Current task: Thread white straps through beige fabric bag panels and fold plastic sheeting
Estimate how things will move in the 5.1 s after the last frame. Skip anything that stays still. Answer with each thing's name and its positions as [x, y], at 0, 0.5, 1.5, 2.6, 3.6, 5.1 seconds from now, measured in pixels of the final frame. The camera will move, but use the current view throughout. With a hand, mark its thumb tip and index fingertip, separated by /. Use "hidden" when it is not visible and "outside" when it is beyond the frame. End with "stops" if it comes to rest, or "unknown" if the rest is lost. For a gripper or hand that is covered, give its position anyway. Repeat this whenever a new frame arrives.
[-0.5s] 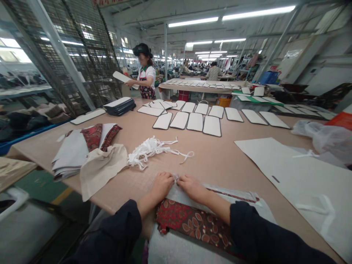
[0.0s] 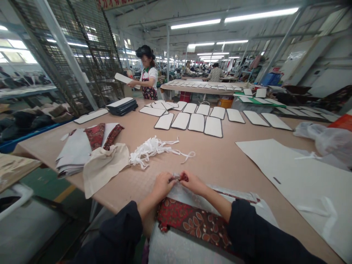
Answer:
red floral fabric panel with white backing: [212, 199] [206, 198] [201, 196] [238, 237] [226, 232] [226, 232]
red floral fabric panel with white backing: hidden hidden hidden [211, 196] [219, 201] [217, 200]
white strap: [181, 155] [181, 155] [181, 155] [181, 155] [181, 155] [169, 148]
left hand: [176, 181]/[174, 181] [175, 181]/[174, 180] [177, 183]/[179, 182] [189, 231]/[188, 234] [183, 183]/[183, 182] [181, 157]/[183, 157]
right hand: [182, 182]/[180, 179] [180, 177]/[177, 179] [180, 173]/[178, 174] [236, 204]/[230, 201] [266, 206]/[258, 204] [251, 162]/[247, 162]

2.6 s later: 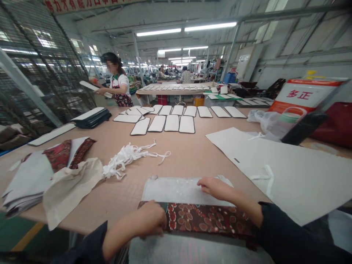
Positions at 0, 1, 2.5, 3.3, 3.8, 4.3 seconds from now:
white strap: [158, 155] [158, 155] [144, 154] [182, 156] [181, 171] [180, 182]
left hand: [163, 229]/[163, 232] [159, 185]/[160, 185] [155, 161]/[158, 160] [182, 164]/[184, 161] [164, 159]/[163, 162] [154, 180]/[151, 182]
right hand: [204, 191]/[200, 190] [228, 186]/[223, 186] [212, 152]/[210, 153] [181, 157]/[179, 158] [176, 170]/[177, 173] [205, 182]/[204, 184]

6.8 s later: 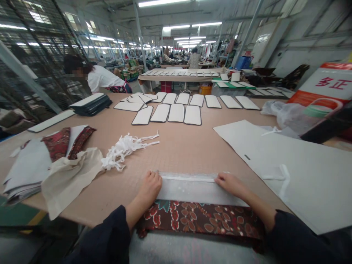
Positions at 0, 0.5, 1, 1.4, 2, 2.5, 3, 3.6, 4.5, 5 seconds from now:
red floral fabric panel with white backing: [188, 190] [188, 190] [188, 190] [188, 190] [188, 190] [189, 185] [185, 183] stops
left hand: [159, 181]/[160, 180] [168, 182]/[173, 178] [192, 184]/[196, 181] [192, 183]/[196, 180] [192, 185]/[195, 182] [154, 181]/[157, 182] [224, 180]/[222, 174] [232, 179]/[229, 179] [229, 181]/[231, 178] [229, 180]/[230, 179]
right hand: [218, 179]/[220, 184] [217, 178]/[218, 182] [229, 180]/[229, 183] [235, 181]/[234, 182] [214, 184]/[208, 182] [239, 187]/[231, 184] [240, 182]/[240, 182] [235, 176]/[233, 169] [232, 175]/[230, 174] [233, 172]/[230, 171]

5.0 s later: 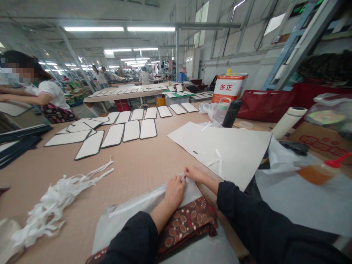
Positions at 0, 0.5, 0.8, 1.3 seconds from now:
red floral fabric panel with white backing: [150, 205] [148, 209] [159, 206] [154, 213]
white strap: [145, 197] [142, 202] [136, 206] hidden
left hand: [184, 186]/[185, 183] [179, 188]/[180, 188] [165, 198]/[167, 196] [112, 226]/[117, 221]
right hand: [188, 175]/[186, 175] [187, 183]/[181, 184] [187, 191]/[181, 189] [190, 191]/[182, 191]

